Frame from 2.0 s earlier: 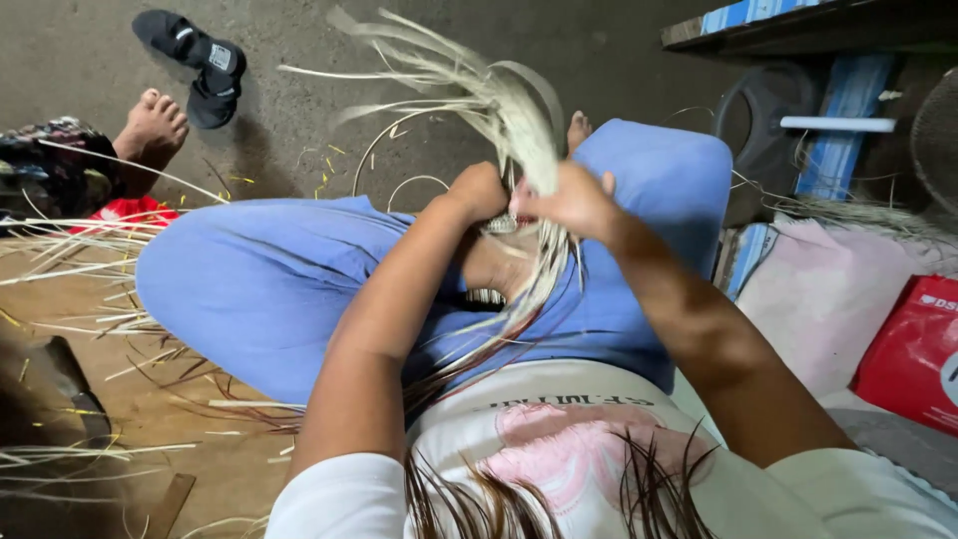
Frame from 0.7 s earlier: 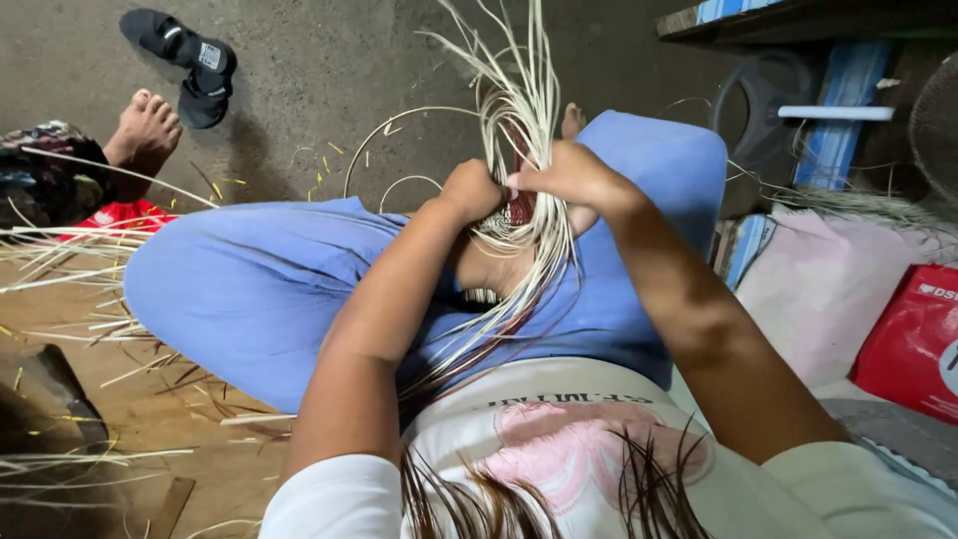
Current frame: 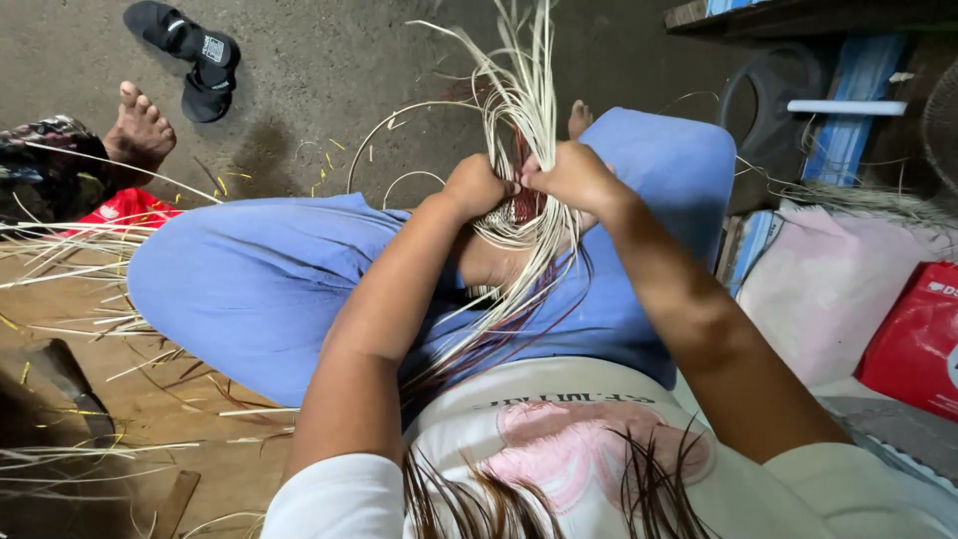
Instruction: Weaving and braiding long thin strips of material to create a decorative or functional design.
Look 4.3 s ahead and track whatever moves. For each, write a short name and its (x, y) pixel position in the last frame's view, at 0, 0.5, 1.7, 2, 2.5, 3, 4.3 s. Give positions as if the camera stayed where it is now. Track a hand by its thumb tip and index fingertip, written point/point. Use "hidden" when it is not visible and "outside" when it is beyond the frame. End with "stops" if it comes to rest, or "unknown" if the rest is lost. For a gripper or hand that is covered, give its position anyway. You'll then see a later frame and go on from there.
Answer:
left hand: (510, 190)/(503, 182) (511, 181)/(504, 180) (515, 188)/(505, 191) (513, 186)/(501, 187) (515, 183)/(504, 181) (510, 185)/(501, 183) (522, 130)/(528, 115)
right hand: (522, 181)/(527, 174) (515, 183)/(524, 180) (524, 179)/(531, 199) (528, 135)/(536, 138) (521, 179)/(531, 170) (526, 168)/(527, 170) (539, 169)/(492, 173)

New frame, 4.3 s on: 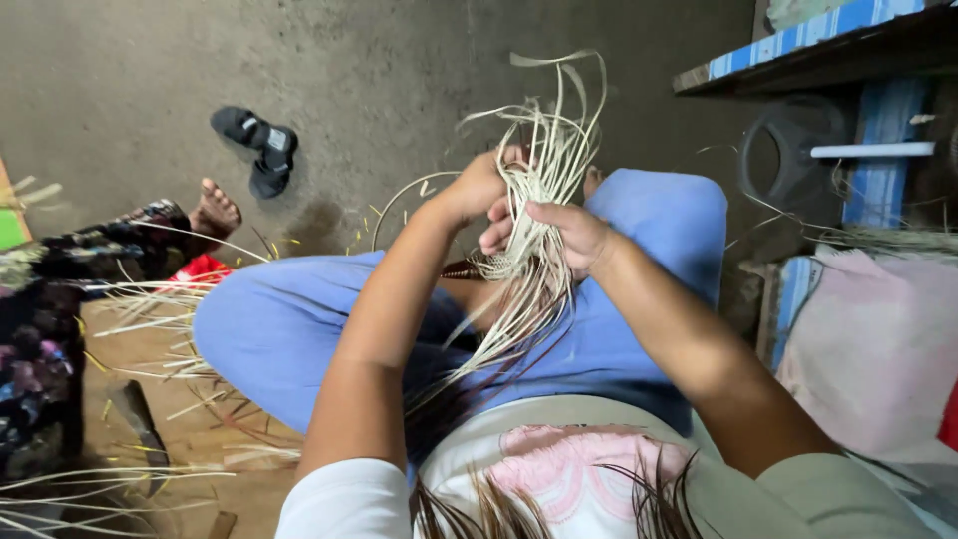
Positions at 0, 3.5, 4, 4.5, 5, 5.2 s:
bunch of cream weaving strips: (539, 202) (495, 186) (494, 216) stops
bunch of dark red weaving strips: (509, 356) (463, 308) (504, 349) (515, 308) (515, 278) (496, 273)
left hand: (524, 179)/(529, 167) outside (548, 283)/(533, 250) (509, 272)/(515, 268) (509, 270)/(518, 263) (518, 260)/(525, 256)
right hand: (530, 208)/(493, 215) (381, 400)/(378, 396) (524, 255)/(494, 247) (551, 242)/(527, 239) (541, 248)/(528, 242) (525, 227)/(523, 221)

